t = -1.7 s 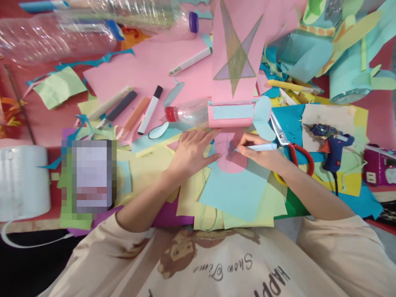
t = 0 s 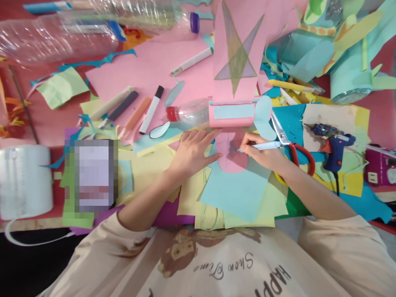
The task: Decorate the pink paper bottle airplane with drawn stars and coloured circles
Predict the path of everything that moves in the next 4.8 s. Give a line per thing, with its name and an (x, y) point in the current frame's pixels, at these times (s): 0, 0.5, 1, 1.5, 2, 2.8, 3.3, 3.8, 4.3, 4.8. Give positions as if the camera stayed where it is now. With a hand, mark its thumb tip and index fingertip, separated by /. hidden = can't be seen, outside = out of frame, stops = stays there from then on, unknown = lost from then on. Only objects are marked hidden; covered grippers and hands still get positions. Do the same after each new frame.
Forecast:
light blue marker: (260, 147) (260, 153) (259, 154) (258, 155) (259, 152) (266, 147) (269, 144) (252, 152) (252, 153) (252, 156)
pink paper bottle airplane: (226, 112) (227, 112) (227, 112) (228, 112) (227, 112) (227, 110) (226, 100) stops
right hand: (242, 146)/(247, 152) (238, 154)/(245, 155) (240, 154)/(247, 156) (238, 157)/(244, 158) (238, 153)/(245, 155) (242, 140)/(238, 137) (247, 138)/(242, 141) (235, 153)/(238, 152) (235, 153)/(239, 154) (234, 159)/(239, 161)

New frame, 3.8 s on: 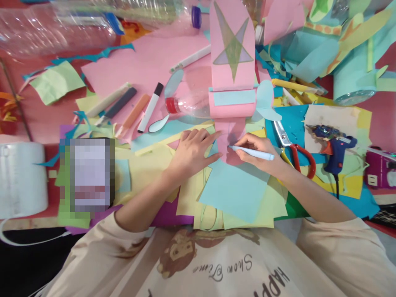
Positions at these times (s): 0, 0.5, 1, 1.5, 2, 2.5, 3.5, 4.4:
right hand: (235, 153)/(239, 152) (236, 154)/(239, 155) (235, 159)/(240, 161) (237, 158)/(240, 160) (235, 157)/(240, 157) (236, 152)/(239, 151) (236, 152)/(240, 152) (237, 156)/(242, 157)

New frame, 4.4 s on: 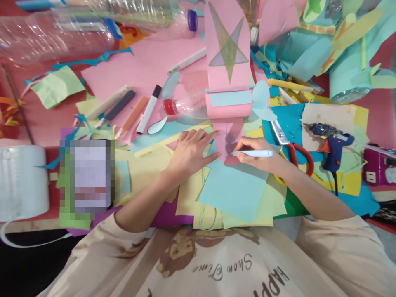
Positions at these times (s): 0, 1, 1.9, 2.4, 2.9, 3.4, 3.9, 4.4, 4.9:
light blue marker: (252, 153) (254, 151) (258, 143) stops
right hand: (235, 156)/(240, 157) (235, 151)/(242, 153) (237, 140)/(247, 150) (237, 142)/(249, 151) (238, 141)/(248, 151) (237, 140)/(248, 150) (238, 140)/(247, 149) stops

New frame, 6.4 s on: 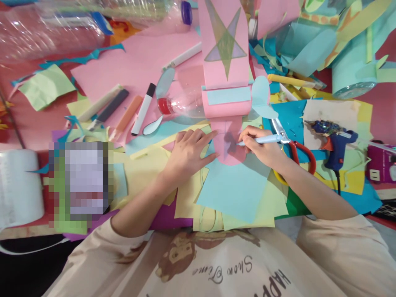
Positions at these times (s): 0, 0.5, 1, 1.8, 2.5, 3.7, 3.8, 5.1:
right hand: (241, 138)/(242, 146) (235, 139)/(242, 148) (239, 140)/(250, 150) (239, 144)/(248, 153) (241, 148)/(251, 154) (236, 146)/(246, 154) (235, 145)/(244, 153) (237, 143)/(247, 151)

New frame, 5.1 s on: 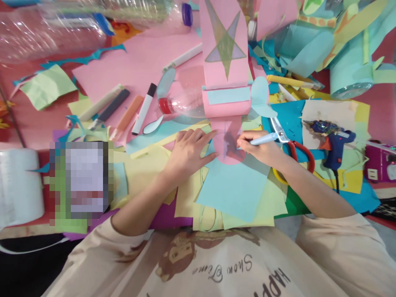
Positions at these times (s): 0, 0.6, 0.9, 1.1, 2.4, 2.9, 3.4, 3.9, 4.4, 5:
light blue marker: (258, 141) (258, 141) (257, 142) (256, 142) (297, 149) (291, 145) (253, 129) (250, 131) stops
right hand: (237, 142)/(246, 150) (239, 145)/(248, 153) (240, 147)/(249, 153) (241, 148)/(252, 153) (287, 130)/(264, 118) (278, 140)/(264, 123) (237, 131)/(236, 128) (235, 132)/(233, 129) (235, 134)/(233, 133) (234, 135)/(232, 134)

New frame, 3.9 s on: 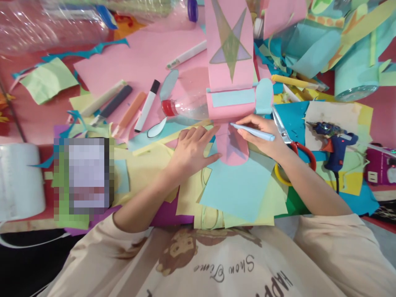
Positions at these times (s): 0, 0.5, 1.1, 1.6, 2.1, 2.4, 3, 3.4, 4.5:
right hand: (238, 131)/(236, 128) (238, 134)/(236, 133) (237, 135)/(235, 134) (237, 135)/(236, 135) (238, 135)/(238, 135) (239, 135)/(238, 135) (239, 135)/(238, 133) (238, 135)/(236, 132) (238, 137)/(240, 138)

